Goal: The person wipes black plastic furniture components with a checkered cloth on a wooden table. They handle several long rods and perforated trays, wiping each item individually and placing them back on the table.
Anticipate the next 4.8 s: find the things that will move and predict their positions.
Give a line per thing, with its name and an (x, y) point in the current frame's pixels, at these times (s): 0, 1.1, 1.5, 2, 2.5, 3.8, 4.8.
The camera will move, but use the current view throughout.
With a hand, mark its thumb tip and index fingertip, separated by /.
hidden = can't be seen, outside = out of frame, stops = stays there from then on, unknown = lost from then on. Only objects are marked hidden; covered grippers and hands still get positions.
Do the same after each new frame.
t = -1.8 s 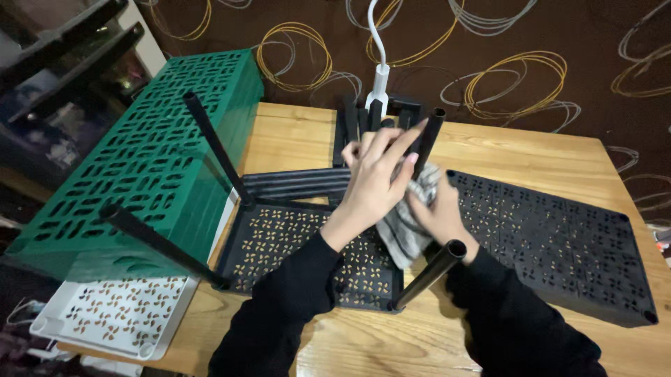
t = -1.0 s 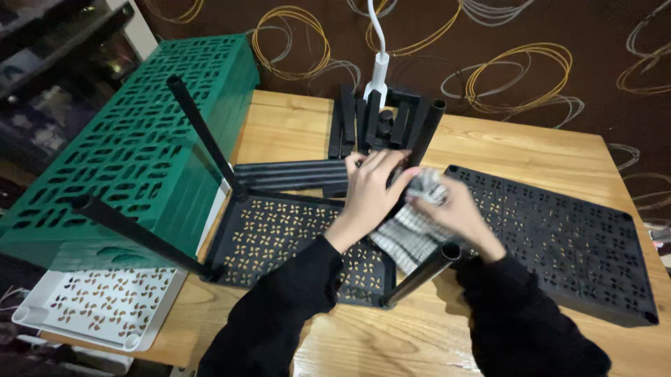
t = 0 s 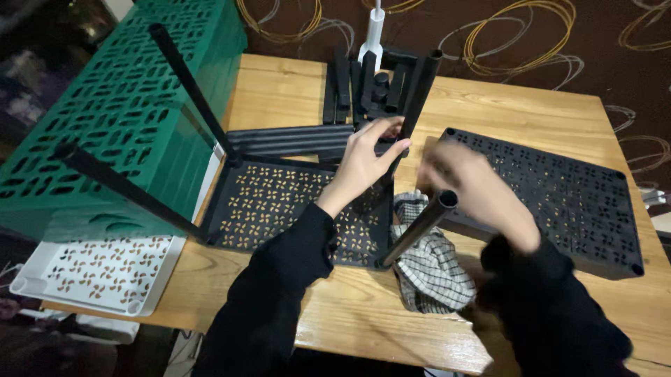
black perforated tray with four rods attached: (298, 212) (298, 212) (298, 212) (303, 214) (309, 204) (347, 143) (354, 118)
left hand: (407, 145)/(400, 123) (394, 176)/(393, 160) (391, 200)/(392, 189) (399, 271)/(384, 252) (396, 265)/(390, 254) (374, 220)/(397, 211) (351, 189)/(359, 168)
right hand: (426, 183)/(422, 163) (397, 152)/(412, 147) (426, 202)/(416, 181) (402, 261)/(397, 239) (400, 255)/(406, 245) (398, 222)/(407, 207) (416, 171)/(429, 158)

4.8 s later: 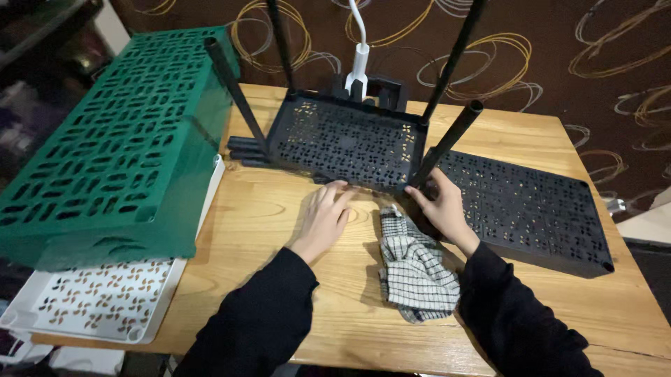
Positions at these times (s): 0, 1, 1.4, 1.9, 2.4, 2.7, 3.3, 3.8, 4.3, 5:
checkered cloth: (415, 268) (415, 268) (415, 268) (415, 268) (415, 268) (432, 301) (518, 237) (494, 241) (497, 245) (500, 215)
black perforated tray without rods: (520, 209) (514, 211) (513, 211) (544, 198) (516, 202) stops
left hand: (349, 210)/(356, 189) (431, 240)/(427, 225) (426, 240)/(429, 223) (431, 240)/(452, 233) (428, 240)/(435, 229) (421, 240)/(425, 228) (429, 243)/(426, 229) (421, 242)/(422, 216) (433, 244)/(429, 228) (423, 224)/(424, 208)
right hand: (409, 190)/(420, 178) (449, 253)/(448, 221) (452, 251)/(449, 212) (473, 248)/(464, 206) (456, 247)/(447, 216) (408, 293)/(422, 257) (561, 218)/(569, 202) (434, 242)/(433, 223) (443, 239)/(446, 231) (437, 243)/(433, 222)

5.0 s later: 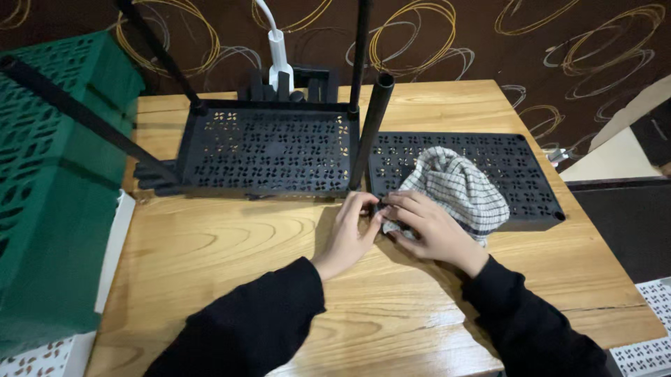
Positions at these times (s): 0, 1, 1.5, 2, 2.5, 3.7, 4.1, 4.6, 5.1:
checkered cloth: (453, 195) (451, 203) (446, 200) (442, 200) (447, 196) (466, 235) (479, 190) (457, 200) (457, 214)
black perforated tray without rods: (463, 178) (464, 183) (461, 182) (460, 180) (459, 181) (464, 206) (468, 222) (475, 225) (481, 240)
left hand: (377, 217)/(376, 200) (381, 239)/(379, 205) (379, 239)/(378, 200) (380, 237)/(376, 202) (379, 240)/(379, 202) (403, 289)/(398, 256) (390, 230)/(378, 217) (389, 234)/(363, 199) (391, 240)/(364, 205)
right hand: (395, 235)/(387, 214) (406, 214)/(397, 206) (390, 240)/(384, 223) (389, 231)/(385, 220) (389, 231)/(397, 217) (429, 228)/(426, 228) (470, 143)/(468, 131) (392, 202)/(378, 189) (387, 224)/(375, 214)

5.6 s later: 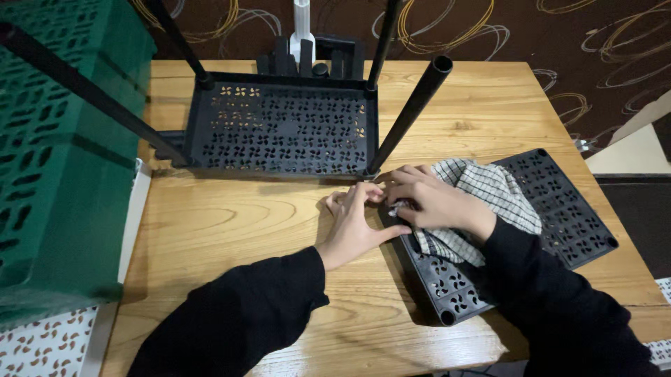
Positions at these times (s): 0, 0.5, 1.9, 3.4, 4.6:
checkered cloth: (472, 207) (469, 205) (400, 252) (502, 186) (485, 188)
black perforated tray without rods: (499, 232) (497, 232) (432, 281) (356, 285) (350, 296)
left hand: (408, 234)/(378, 189) (407, 232)/(377, 191) (314, 263)/(326, 242) (420, 213)/(414, 179) (417, 215)/(404, 185)
right hand: (403, 216)/(391, 205) (432, 185)/(410, 183) (401, 271)/(395, 217) (480, 183)/(480, 167) (440, 204)/(416, 185)

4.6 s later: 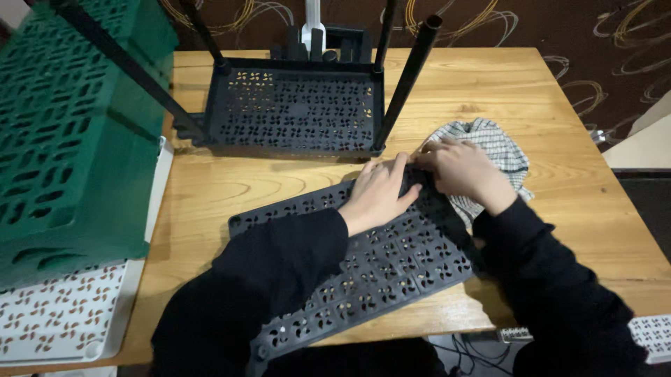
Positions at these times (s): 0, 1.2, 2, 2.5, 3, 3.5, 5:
checkered cloth: (480, 163) (470, 154) (471, 159) (523, 202) (529, 197) (535, 192) (525, 199)
black perforated tray without rods: (352, 262) (353, 260) (360, 258) (360, 238) (372, 226) (370, 219) (375, 226)
left hand: (416, 187)/(404, 160) (418, 188)/(405, 162) (434, 203)/(441, 189) (442, 191)/(450, 183) (501, 258)/(508, 203) (491, 257)/(494, 199) (496, 219)/(491, 191)
right hand: (438, 180)/(416, 163) (436, 179)/(421, 169) (472, 154)/(458, 156) (576, 228)/(546, 224) (505, 246)/(494, 234) (499, 258)/(501, 242) (513, 265)/(494, 246)

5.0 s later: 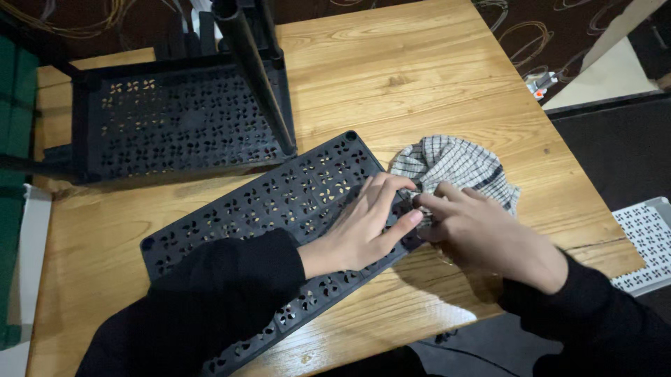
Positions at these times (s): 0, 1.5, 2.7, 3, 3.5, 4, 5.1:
checkered cloth: (453, 180) (304, 249) (220, 205) (210, 216) stops
black perforated tray without rods: (285, 251) (288, 267) (290, 255) (284, 260) (276, 260) (273, 263) (279, 263)
left hand: (416, 218)/(410, 183) (145, 297)/(157, 254) (109, 267)/(130, 241) (105, 268)/(129, 241) (105, 269)/(129, 242) (96, 271)/(124, 242) (76, 274)/(107, 246)
right hand: (450, 255)/(429, 237) (257, 328)/(219, 283) (157, 258)/(151, 227) (197, 308)/(147, 233) (165, 281)/(145, 224) (161, 280)/(143, 227) (172, 276)/(140, 243)

